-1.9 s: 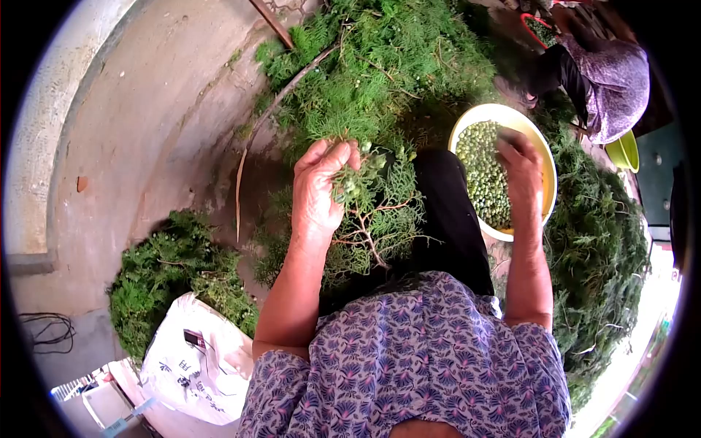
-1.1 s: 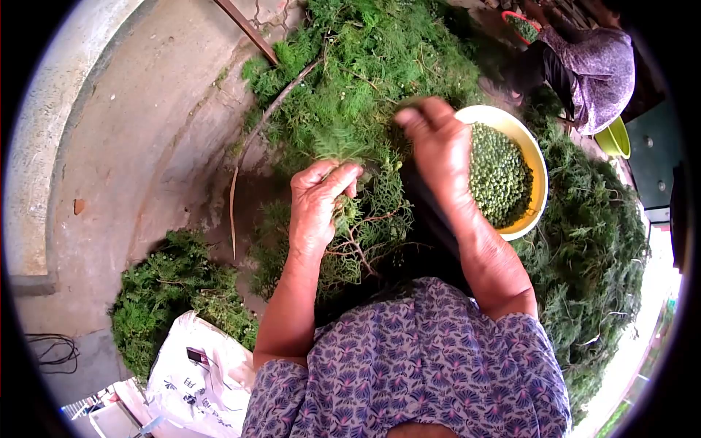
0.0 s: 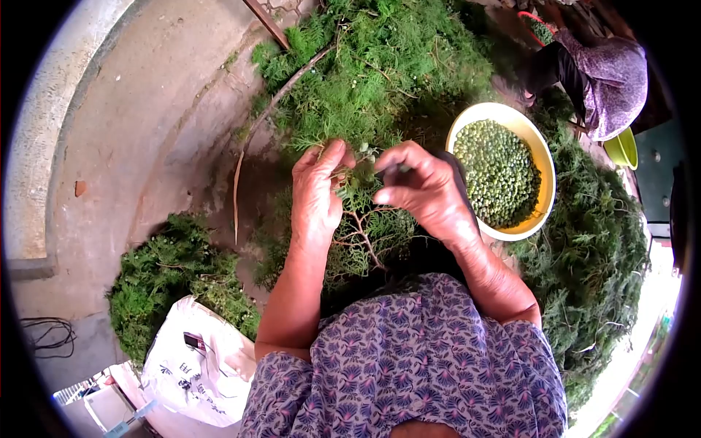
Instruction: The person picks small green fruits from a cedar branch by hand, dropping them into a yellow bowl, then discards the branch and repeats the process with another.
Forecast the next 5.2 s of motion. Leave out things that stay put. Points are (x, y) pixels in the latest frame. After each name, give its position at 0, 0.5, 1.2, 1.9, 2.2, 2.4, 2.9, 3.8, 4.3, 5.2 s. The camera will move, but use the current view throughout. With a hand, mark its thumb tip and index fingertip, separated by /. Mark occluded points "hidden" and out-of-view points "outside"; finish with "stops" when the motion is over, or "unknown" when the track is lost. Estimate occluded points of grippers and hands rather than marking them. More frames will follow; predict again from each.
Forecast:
cedar branch with green fruits: (359, 216) (369, 203) (366, 206) (367, 206) (365, 206) (370, 209) (363, 209) (389, 213) (393, 208) (392, 202)
left hand: (338, 144)/(339, 145) (365, 157)/(367, 149) (370, 156)/(366, 149) (370, 158)/(369, 150) (350, 149)/(354, 147) (353, 150)/(359, 151) (305, 150)/(316, 149) (376, 163)/(386, 148) (382, 169)/(394, 157) (375, 164)/(382, 154)
right hand: (375, 200)/(377, 169) (386, 148)/(384, 145) (389, 154)/(388, 135) (375, 143)/(371, 146) (390, 139)/(381, 133) (372, 152)/(368, 148) (523, 158)/(530, 142) (402, 151)/(399, 146) (428, 134)/(411, 153) (411, 151)/(392, 143)

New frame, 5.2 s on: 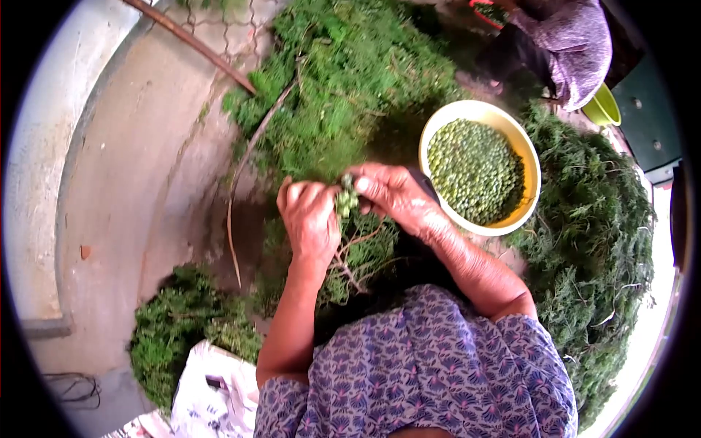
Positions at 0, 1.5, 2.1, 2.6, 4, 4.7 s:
left hand: (332, 200)/(337, 189) (341, 200)/(344, 190) (343, 202)/(344, 198) (355, 204)/(351, 195) (353, 198)/(332, 216) (314, 199)/(298, 181)
right hand: (357, 183)/(344, 178) (386, 145)/(378, 147) (351, 189)/(350, 181) (361, 198)/(354, 183) (349, 197)/(349, 197) (512, 148)/(512, 141)

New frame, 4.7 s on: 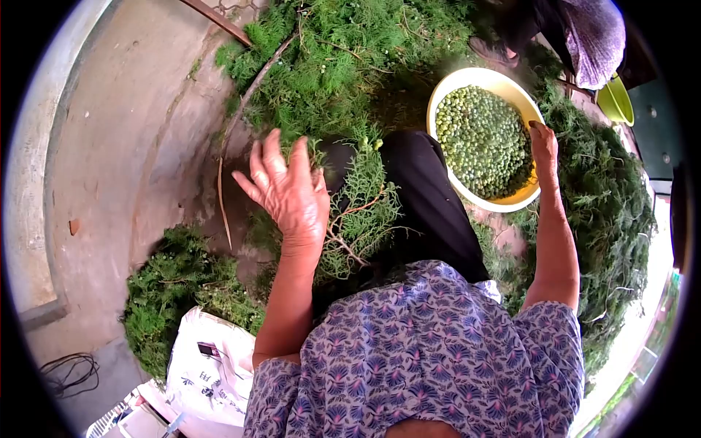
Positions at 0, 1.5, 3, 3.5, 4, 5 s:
left hand: (310, 161)/(292, 140) (373, 180)/(371, 168) (355, 177)/(357, 176) (351, 175)/(351, 169) (344, 177)/(345, 172) (348, 171)/(343, 158)
right hand: (530, 125)/(531, 118) (379, 156)/(382, 145) (364, 163)/(367, 148) (391, 140)/(384, 149) (354, 184)/(359, 164) (348, 165)/(351, 141)

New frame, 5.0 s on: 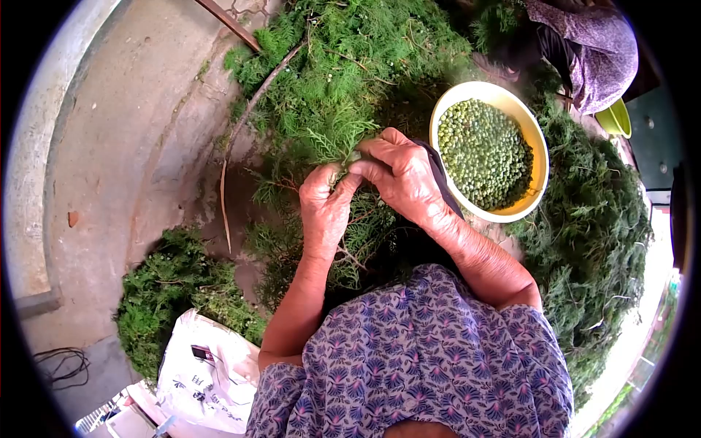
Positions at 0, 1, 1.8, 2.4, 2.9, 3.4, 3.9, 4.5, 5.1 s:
cedar branch with green fruits: (353, 206) (352, 204) (357, 204) (354, 209) (356, 207) (355, 209) (356, 210) (371, 207) (360, 199)
left hand: (359, 174)/(353, 161) (359, 181)/(361, 173) (365, 183)/(365, 173) (360, 175)/(365, 166) (366, 177)/(365, 178) (353, 168)/(354, 171) (344, 162)/(335, 164) (395, 182)/(390, 183) (356, 173)/(364, 163)
right hand: (360, 167)/(363, 144) (373, 165)/(366, 155) (375, 151)/(368, 155) (378, 170)/(366, 153) (403, 138)/(392, 145) (469, 141)/(463, 124) (411, 179)/(404, 174) (414, 156)/(404, 162) (435, 123)/(421, 133)

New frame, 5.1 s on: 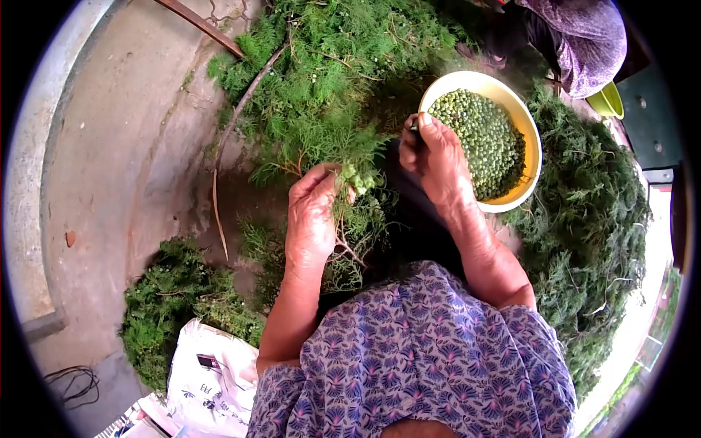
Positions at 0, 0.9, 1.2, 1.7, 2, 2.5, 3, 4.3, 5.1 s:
cedar branch with green fruits: (345, 203) (330, 208) (326, 220) (344, 218) (338, 222) (325, 226) (331, 226) (338, 226) (323, 232)
left hand: (339, 176)/(346, 166) (300, 183)/(316, 184) (271, 187)/(282, 180) (324, 192)/(329, 185) (317, 186)/(314, 189) (332, 182)/(324, 172) (330, 180)/(329, 175) (324, 192)/(322, 182) (318, 185)/(324, 182)
right hand: (417, 119)/(404, 130) (378, 108)/(369, 132) (496, 113)/(492, 110) (500, 126)/(496, 122) (359, 197)/(357, 186) (338, 207)/(327, 189) (344, 184)/(339, 159) (478, 133)/(477, 118) (328, 208)/(322, 184)

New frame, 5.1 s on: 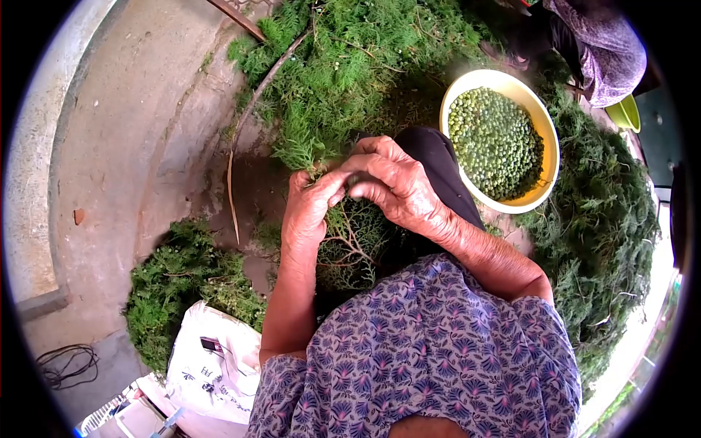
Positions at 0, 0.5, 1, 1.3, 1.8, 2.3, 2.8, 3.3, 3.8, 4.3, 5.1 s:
cedar branch with green fruits: (346, 219) (345, 222) (347, 217) (344, 219) (345, 220) (346, 219) (341, 218) (323, 222) (325, 217) (322, 224) (257, 202)
left hand: (344, 170)/(350, 168) (343, 169)/(345, 166) (336, 168)/(337, 168) (325, 165)/(328, 164) (343, 172)/(343, 169) (338, 170)/(335, 163) (317, 175)/(322, 176) (269, 166)/(279, 167) (288, 160)/(290, 154) (324, 175)/(321, 173) (182, 120)/(173, 122)
right hand: (354, 195)/(350, 169) (351, 184)/(348, 167) (374, 137)/(366, 132) (366, 169)/(363, 157) (350, 163)/(351, 164) (345, 173)/(347, 167) (402, 141)/(394, 135) (539, 119)/(538, 111) (349, 179)/(336, 156) (405, 129)/(383, 106) (524, 98)/(526, 77)

